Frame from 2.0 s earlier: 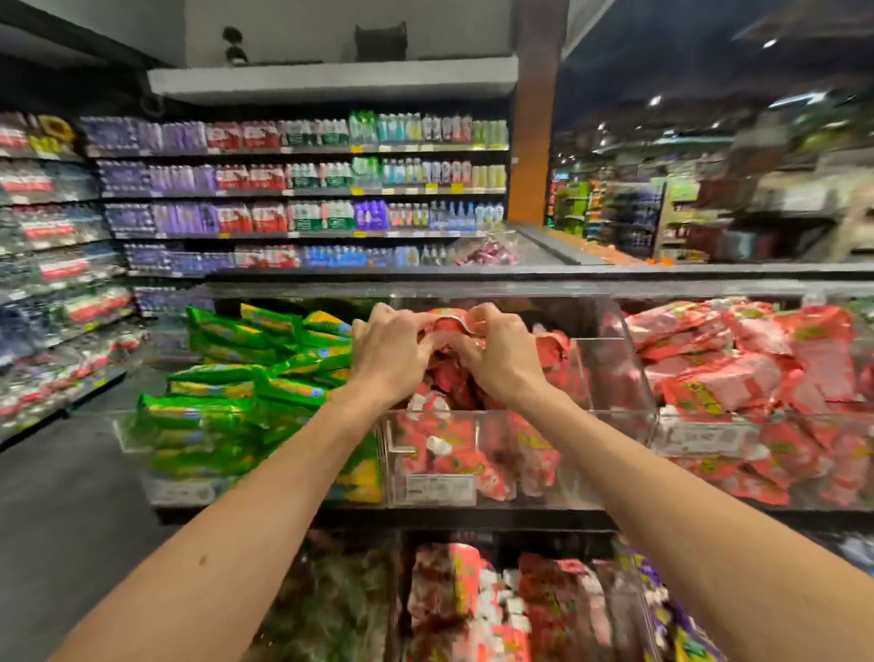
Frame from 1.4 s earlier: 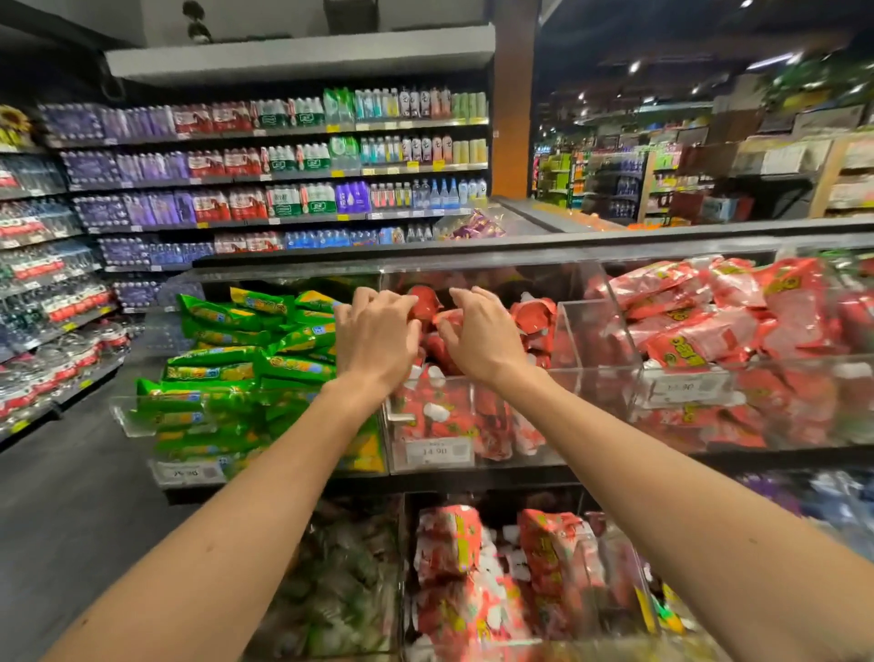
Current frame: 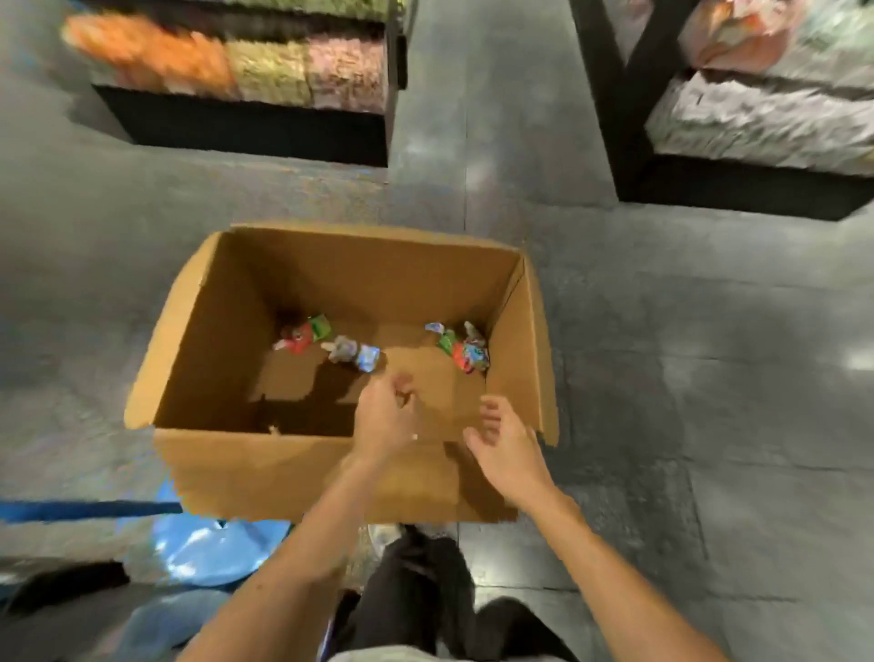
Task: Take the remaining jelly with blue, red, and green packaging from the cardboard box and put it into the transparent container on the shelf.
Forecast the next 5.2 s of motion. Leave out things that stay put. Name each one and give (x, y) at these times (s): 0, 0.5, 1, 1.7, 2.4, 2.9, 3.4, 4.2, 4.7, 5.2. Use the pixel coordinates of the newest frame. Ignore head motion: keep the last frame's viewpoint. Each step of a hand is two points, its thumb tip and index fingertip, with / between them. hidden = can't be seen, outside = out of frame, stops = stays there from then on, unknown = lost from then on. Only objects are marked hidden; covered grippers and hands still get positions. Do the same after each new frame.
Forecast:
red and green jelly pouch: (303, 334) (303, 334) (303, 334) (303, 334) (303, 334) (346, 352) (365, 364) (323, 294) (50, 251) hidden
red and green jelly pouch: (457, 351) (457, 351) (445, 349) (417, 399) (365, 368) (378, 387) (404, 391) (403, 321) (226, 234) hidden
blue and white jelly pouch: (352, 354) (352, 354) (355, 356) (389, 434) (318, 334) (342, 374) (366, 380) (353, 315) (155, 273) hidden
blue and white jelly pouch: hidden (381, 439) (381, 439) (377, 439) (295, 349) (320, 369) (346, 379) (306, 316) (33, 356) hidden
blue and white jelly pouch: (475, 349) (475, 349) (461, 350) (431, 408) (387, 379) (403, 399) (426, 406) (424, 361) (308, 292) outside
left hand: (412, 394)/(409, 380) (376, 354)/(360, 374) (367, 350)/(356, 367) (364, 447)/(370, 433) (305, 360)/(279, 315) (328, 383)/(328, 359) (356, 388)/(352, 370) (326, 333)/(323, 320) (133, 342)/(158, 313) unknown
right hand: (462, 429)/(475, 400) (452, 358)/(470, 336) (445, 361)/(463, 334) (420, 406)/(428, 391) (361, 368)/(370, 357) (374, 385)/(384, 374) (398, 389)/(409, 380) (399, 319)/(395, 329) (243, 226)/(213, 257) unknown

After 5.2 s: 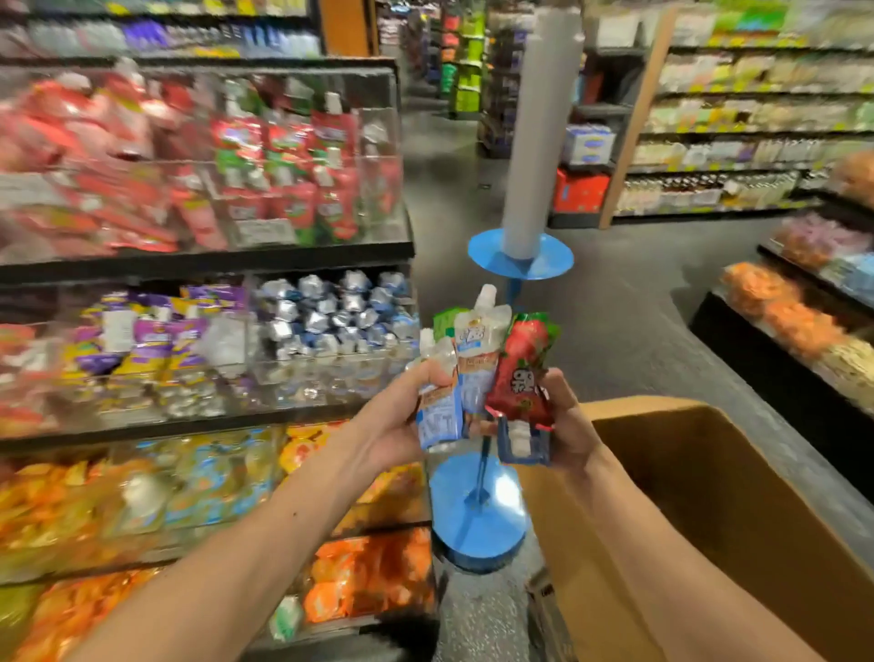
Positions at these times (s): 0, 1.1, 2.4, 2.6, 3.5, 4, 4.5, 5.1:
red and green jelly pouch: (448, 328) (353, 319) (336, 301) (341, 290) (330, 291) (313, 287) (310, 293) (313, 302)
red and green jelly pouch: (522, 373) (373, 311) (356, 295) (360, 283) (342, 285) (282, 277) (279, 283) (283, 291)
blue and white jelly pouch: (479, 355) (304, 311) (290, 317) (320, 299) (322, 324) (324, 338) stops
blue and white jelly pouch: (437, 399) (279, 335) (276, 332) (287, 334) stops
blue and white jelly pouch: (524, 438) (397, 363) (383, 346) (387, 334) (372, 328) (370, 301) (352, 313) (363, 330)
left hand: (453, 388)/(477, 384) (309, 329)/(285, 329) (281, 295)/(264, 299) (323, 303)/(311, 295) (364, 298)/(348, 280) (309, 296)/(294, 279) (305, 303)/(292, 285) (313, 310)/(298, 292)
right hand: (538, 380)/(475, 386) (382, 326)/(368, 344) (360, 306)/(358, 323) (363, 292)/(361, 316) (353, 290)/(343, 308) (362, 291)/(353, 285) (348, 307)/(346, 299) (352, 322)/(371, 305)

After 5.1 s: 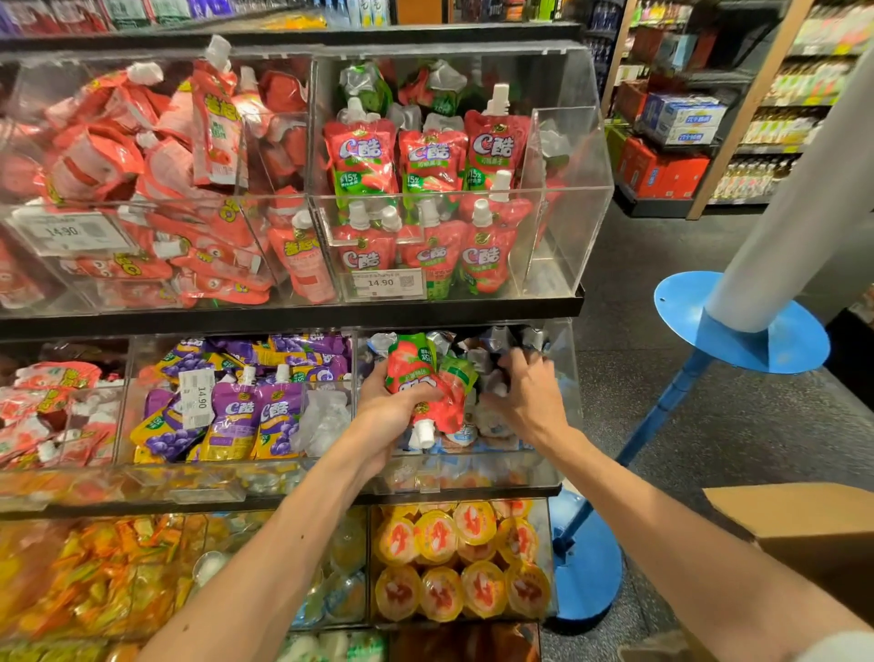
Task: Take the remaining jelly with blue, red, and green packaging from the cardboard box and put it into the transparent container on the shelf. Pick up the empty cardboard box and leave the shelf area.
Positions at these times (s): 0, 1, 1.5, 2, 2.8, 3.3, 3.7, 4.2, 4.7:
large cardboard box: (795, 560) (795, 560) (795, 560) (795, 560) (795, 560) (795, 560) (795, 560) outside outside
red and green jelly pouch: (452, 390) (206, 390) (316, 191) (456, 86) (458, 146) (464, 158) hidden hidden hidden
red and green jelly pouch: (414, 377) outside (170, 197) (375, 83) (400, 150) (395, 157) hidden hidden hidden
left hand: (445, 394)/(421, 362) (80, 259)/outside (289, 245)/(265, 156) (399, 147)/(413, 91) (419, 167)/(415, 150) (508, 322)/(519, 304) outside outside outside
right hand: (480, 394)/(503, 369) (218, 344)/(211, 389) (317, 161)/(299, 195) (445, 101)/(442, 120) (478, 156)/(491, 130) (565, 366)/(563, 370) outside outside outside

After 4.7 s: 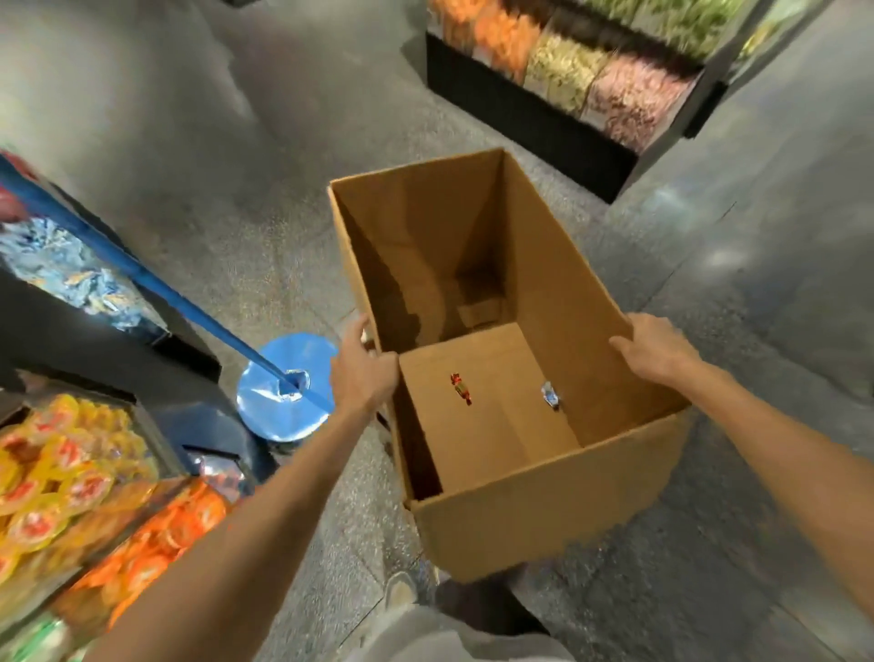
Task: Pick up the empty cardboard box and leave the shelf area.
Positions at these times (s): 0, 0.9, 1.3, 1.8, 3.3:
large cardboard box: (498, 369) (474, 26) (345, 21) (215, 26) (124, 132)
left hand: (395, 348)/(369, 312) (387, 50)/outside (276, 37)/outside (168, 16)/(115, 8) (95, 160)/(84, 157)
right hand: (610, 335)/(611, 336) outside outside outside (173, 124)/(173, 118)

